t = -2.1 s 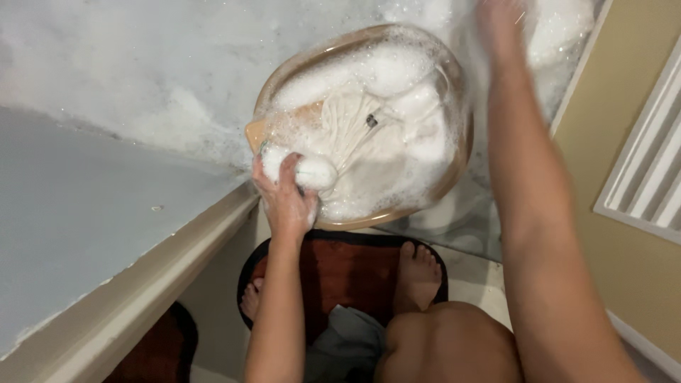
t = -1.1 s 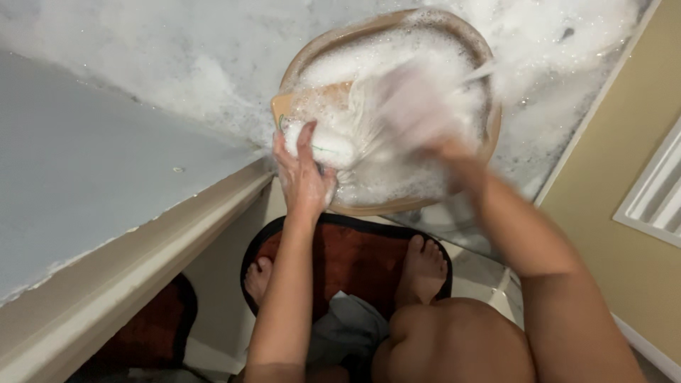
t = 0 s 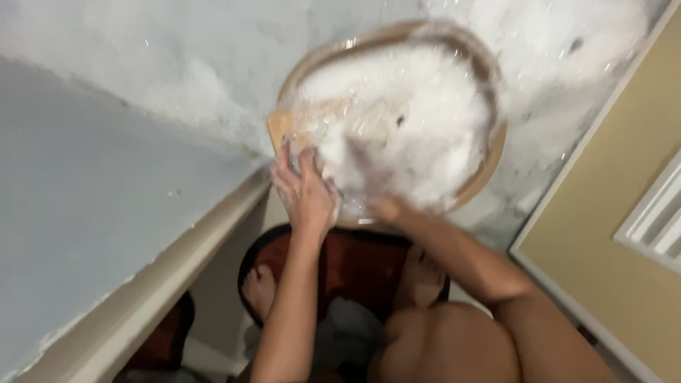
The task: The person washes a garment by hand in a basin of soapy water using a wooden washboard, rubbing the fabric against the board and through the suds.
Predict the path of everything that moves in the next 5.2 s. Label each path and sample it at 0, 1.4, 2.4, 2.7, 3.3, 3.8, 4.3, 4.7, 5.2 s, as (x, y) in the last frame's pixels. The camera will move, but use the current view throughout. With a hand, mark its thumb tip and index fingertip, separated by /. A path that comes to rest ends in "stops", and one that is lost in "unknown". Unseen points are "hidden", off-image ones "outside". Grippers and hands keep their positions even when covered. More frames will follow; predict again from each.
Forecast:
cream-white garment: (375, 126) (341, 149) (330, 148) (322, 164) (322, 155) (328, 164) (336, 164) (334, 166) (342, 162)
sudsy white scrub brush: (338, 157) (404, 106) (368, 88) (335, 140) (333, 137) (348, 127) (369, 83) (373, 103) (423, 94)
wooden washboard: (317, 123) (293, 137) (296, 116) (298, 126) (301, 120) (301, 124) (307, 127) (307, 129) (312, 139)
left hand: (326, 182)/(313, 149) (281, 159)/(293, 168) (276, 157)/(276, 165) (271, 164)/(284, 174) (285, 163)/(275, 169) (295, 170)/(281, 175) (292, 172)/(278, 174) (293, 174)/(278, 173) (298, 178)/(277, 185)
right hand: (375, 133)/(386, 98) (379, 135)/(387, 101) (357, 115)/(370, 75) (354, 133)/(361, 100) (353, 131)/(361, 109) (353, 135)/(350, 100) (365, 109)/(365, 84) (356, 133)/(365, 108) (393, 116)/(407, 95)

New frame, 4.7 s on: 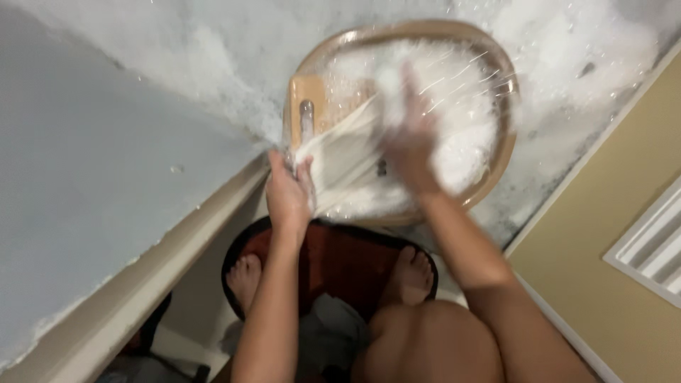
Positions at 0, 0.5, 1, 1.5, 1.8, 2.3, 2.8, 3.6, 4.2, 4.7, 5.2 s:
cream-white garment: (347, 155) (355, 152) (365, 158) (366, 126) (362, 116) (346, 119) (360, 95) (346, 147) (345, 132) (336, 138) (361, 139)
sudsy white scrub brush: (394, 96) (447, 94) (449, 95) (452, 97) (453, 98) (384, 101) (319, 136) (370, 102) (354, 130) (328, 125) (411, 88)
wooden washboard: (328, 113) (333, 125) (308, 115) (308, 115) (308, 115) (299, 103) (300, 93) (303, 125) (303, 125) (298, 124) (300, 132)
left hand: (303, 157)/(287, 155) (308, 162)/(284, 167) (325, 169)/(332, 160) (332, 139)/(318, 115) (321, 149)/(317, 145) (284, 144)/(304, 142) (284, 142)/(305, 151) (306, 173)/(299, 172) (312, 168)/(309, 165) (313, 170)/(309, 174) (314, 176)/(311, 176)
right hand: (371, 124)/(384, 100) (413, 111)/(430, 92) (410, 139)/(419, 126) (443, 102)/(468, 70) (416, 124)/(449, 83) (388, 105)/(412, 70) (367, 121)/(378, 89) (380, 100)/(399, 71) (361, 127)/(373, 96) (352, 124)/(368, 91) (405, 111)/(396, 88)

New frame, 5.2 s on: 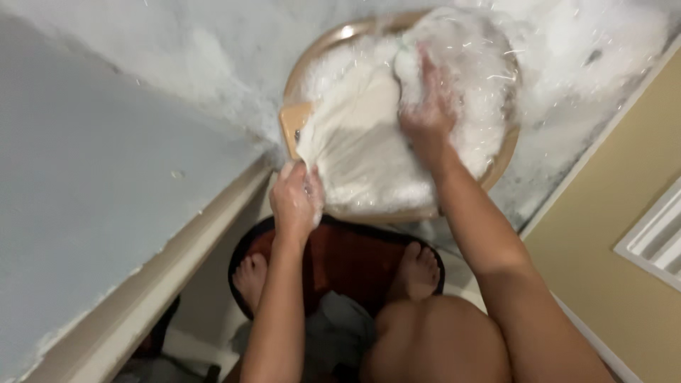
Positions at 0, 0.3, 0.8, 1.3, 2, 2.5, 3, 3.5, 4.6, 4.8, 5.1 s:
cream-white garment: (360, 130) (363, 126) (368, 129) (367, 132) (354, 115) (341, 123) (341, 118) (331, 104) (319, 104) (325, 108) (333, 108)
sudsy white scrub brush: (411, 74) (405, 97) (434, 81) (440, 88) (447, 97) (384, 103) (385, 98) (351, 147) (349, 120) (384, 99) (405, 72)
wooden washboard: (296, 126) (298, 122) (298, 123) (299, 130) hidden hidden (280, 118) hidden hidden hidden hidden
left hand: (313, 170)/(311, 171) (314, 169)/(311, 170) (314, 165)/(309, 166) (316, 157)/(328, 138) (328, 145)/(307, 127) (289, 154)/(301, 150) (304, 160)/(304, 154) (282, 153)/(291, 159) (262, 136)/(275, 122) (292, 141)/(286, 139) (286, 135)/(272, 134)
right hand: (405, 99)/(395, 75) (374, 128)/(390, 102) (429, 85)/(453, 52) (407, 131)/(421, 119) (437, 123)/(470, 77) (349, 139)/(372, 90) (366, 112)/(391, 74) (367, 135)/(386, 99) (353, 123)/(368, 86) (367, 105)/(371, 76) (376, 94)/(401, 59)

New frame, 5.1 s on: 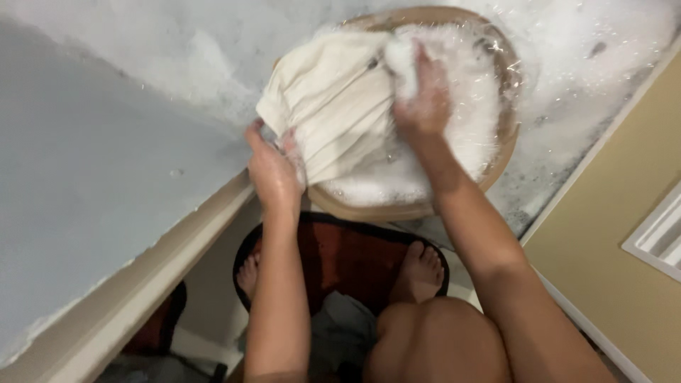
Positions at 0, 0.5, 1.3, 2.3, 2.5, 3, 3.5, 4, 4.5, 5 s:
cream-white garment: (330, 104) (330, 113) (336, 110) (336, 129) (336, 129) (354, 131) (352, 146) (362, 135) (344, 130) (350, 120)
sudsy white scrub brush: (402, 68) (346, 137) (322, 159) (382, 119) (397, 104) (410, 101) (424, 99) (440, 96) (379, 134) (339, 167)
wooden washboard: hidden hidden hidden (282, 113) (279, 114) (289, 154) (289, 154) (289, 154) (285, 161) (289, 139)
left hand: (284, 131)/(271, 130) (304, 153)/(292, 170) (312, 166)/(301, 182) (313, 166)/(303, 183) (309, 166)/(300, 184) (323, 153)/(331, 159) (324, 162)/(346, 140) (335, 161)/(319, 137) (335, 182)/(325, 177) (331, 185)/(323, 183)
right hand: (374, 91)/(398, 56) (373, 103)/(393, 70) (356, 132)/(382, 102) (369, 114)/(389, 89) (379, 120)/(390, 93) (392, 133)/(413, 117) (386, 136)/(382, 135) (427, 104)/(435, 74) (366, 163)/(378, 116) (341, 149)/(344, 108)

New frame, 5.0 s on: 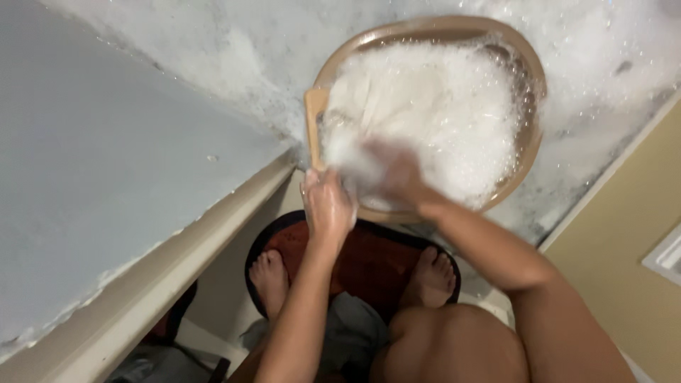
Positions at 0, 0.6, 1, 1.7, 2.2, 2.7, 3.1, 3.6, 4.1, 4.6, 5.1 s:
cream-white garment: (372, 115) (372, 122) (379, 111) (375, 119) (373, 109) (378, 122) (375, 122) (382, 102) (378, 119) (378, 109) (371, 120)
sudsy white scrub brush: (356, 162) (412, 86) (435, 77) (425, 79) (352, 157) (439, 75) (427, 90) (361, 152) (430, 82) (374, 137) (400, 130)
wooden washboard: (316, 128) (323, 108) (324, 85) (321, 110) (324, 121) (316, 123) stops
left hand: (349, 179)/(342, 177) (346, 166)/(335, 157) (338, 138)/(330, 137) (337, 146)/(330, 140) (340, 166)/(338, 146) (342, 165)/(334, 155) (342, 165)/(332, 156) (344, 162)/(335, 155) (343, 162)/(334, 157) (346, 161)/(336, 153) (343, 163)/(333, 149)
right hand: (360, 144)/(365, 104) (390, 103)/(412, 71) (404, 94)/(431, 68) (399, 110)/(411, 85) (381, 108)/(395, 69) (415, 106)/(431, 73) (409, 115)/(418, 90) (409, 118)/(409, 101) (411, 107)/(408, 86) (398, 115)/(422, 86) (406, 117)/(417, 92)

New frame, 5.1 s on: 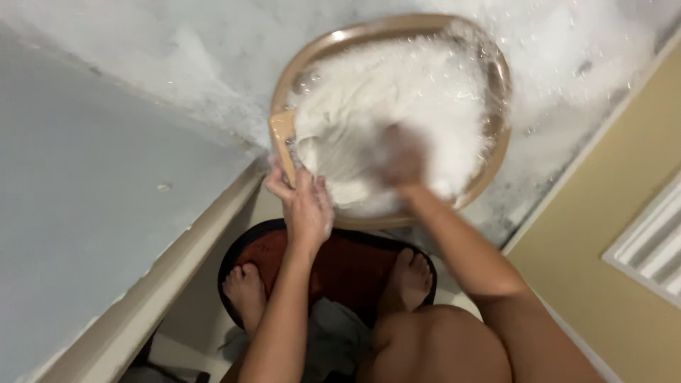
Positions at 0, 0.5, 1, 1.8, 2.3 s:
sudsy white scrub brush: (372, 144) (400, 92) (367, 126) (392, 114) (313, 169)
left hand: (318, 180)/(307, 167) (318, 178)/(308, 174) (316, 181)/(307, 175) (316, 157)/(319, 150) (309, 178)/(306, 180)
right hand: (377, 130)/(386, 105) (382, 120)/(402, 85) (385, 120)/(396, 92) (375, 140)/(398, 109) (360, 144)/(361, 106)

